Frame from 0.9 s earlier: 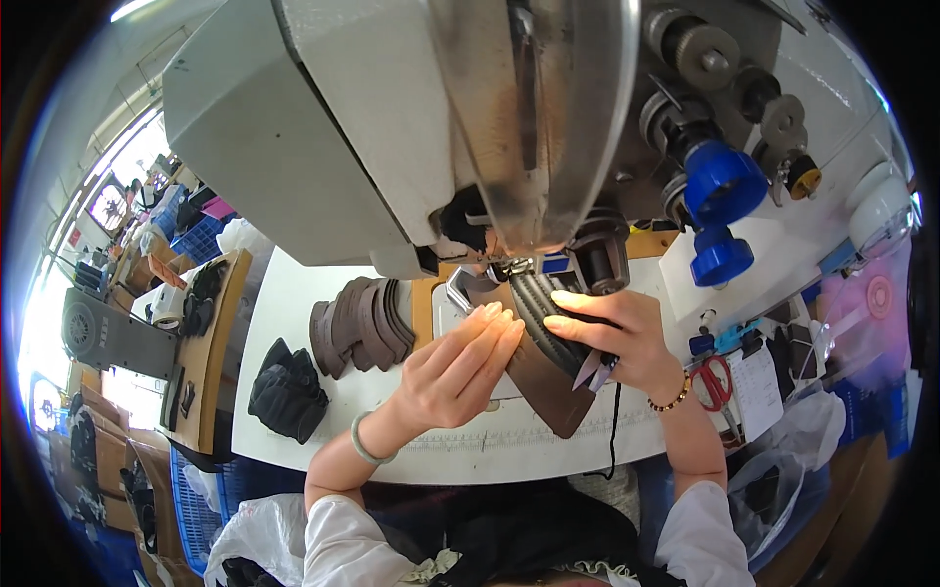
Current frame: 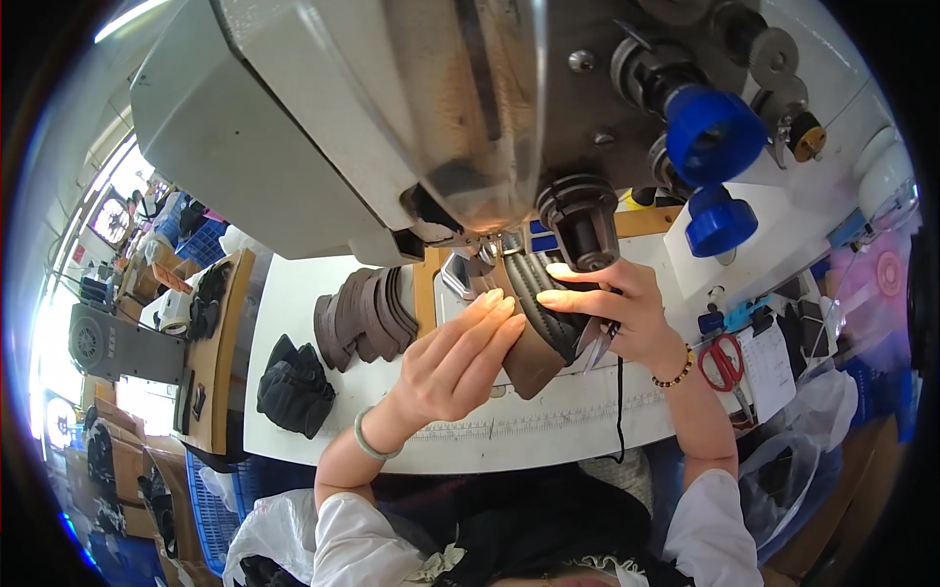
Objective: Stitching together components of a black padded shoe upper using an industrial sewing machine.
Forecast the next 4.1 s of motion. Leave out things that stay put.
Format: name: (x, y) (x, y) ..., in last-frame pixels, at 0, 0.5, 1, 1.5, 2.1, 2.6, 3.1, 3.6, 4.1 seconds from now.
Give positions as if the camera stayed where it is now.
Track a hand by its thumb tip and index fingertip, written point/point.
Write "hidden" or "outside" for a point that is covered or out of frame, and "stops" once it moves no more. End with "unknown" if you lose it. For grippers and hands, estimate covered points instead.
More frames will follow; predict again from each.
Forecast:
black padded shoe upper with brown panel: (538, 326) (540, 322) (531, 311) (536, 297) stops
blue-handled thread snips: (598, 345) (595, 347) (582, 337) (623, 209) hidden hidden (643, 228) (443, 445) (313, 375)
black stitched shoe upper: hidden hidden hidden hidden hidden hidden (410, 218) (220, 341) (265, 362)
left hand: (490, 341)/(511, 311) (490, 352)/(513, 314) (485, 326)/(507, 298) (430, 234)/(436, 224) (466, 218)/(462, 221) (482, 218)/(464, 199) (350, 193)/(337, 189) (221, 350)/(212, 336) (279, 366)/(274, 346)
right hand: (565, 325)/(545, 301) (568, 325)/(546, 302) (566, 315)/(541, 290) (595, 212)/(603, 182) (567, 208)/(570, 208) (573, 209)/(574, 209) (625, 224)/(630, 197) (411, 448)/(404, 416) (307, 416)/(294, 381)

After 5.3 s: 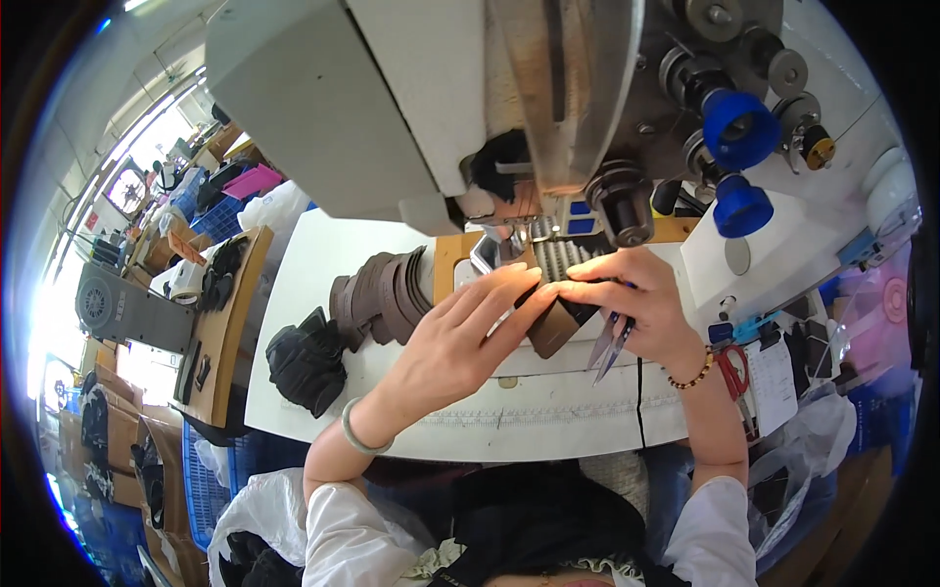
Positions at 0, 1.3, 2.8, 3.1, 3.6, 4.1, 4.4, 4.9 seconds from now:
black padded shoe upper with brown panel: (558, 291) (563, 290) (549, 272) (549, 271) (551, 267) (548, 261) (551, 258) (551, 251)
blue-handled thread snips: (613, 342) (603, 352) (619, 324) (620, 325) (632, 325) (619, 333) (623, 327) (616, 320)
left hand: (509, 336)/(536, 279) (506, 324)/(535, 293) (508, 318)/(534, 285) (531, 308)/(538, 295) (527, 309)/(542, 298) (514, 289)/(530, 277) (518, 287)/(532, 271) (512, 282)/(522, 263)
right hand: (596, 308)/(566, 289) (581, 319)/(560, 288) (600, 296)/(569, 269) (600, 290)/(568, 271) (603, 290)/(580, 274) (597, 290)/(585, 275) (601, 287)/(584, 262) (592, 284)/(586, 257)

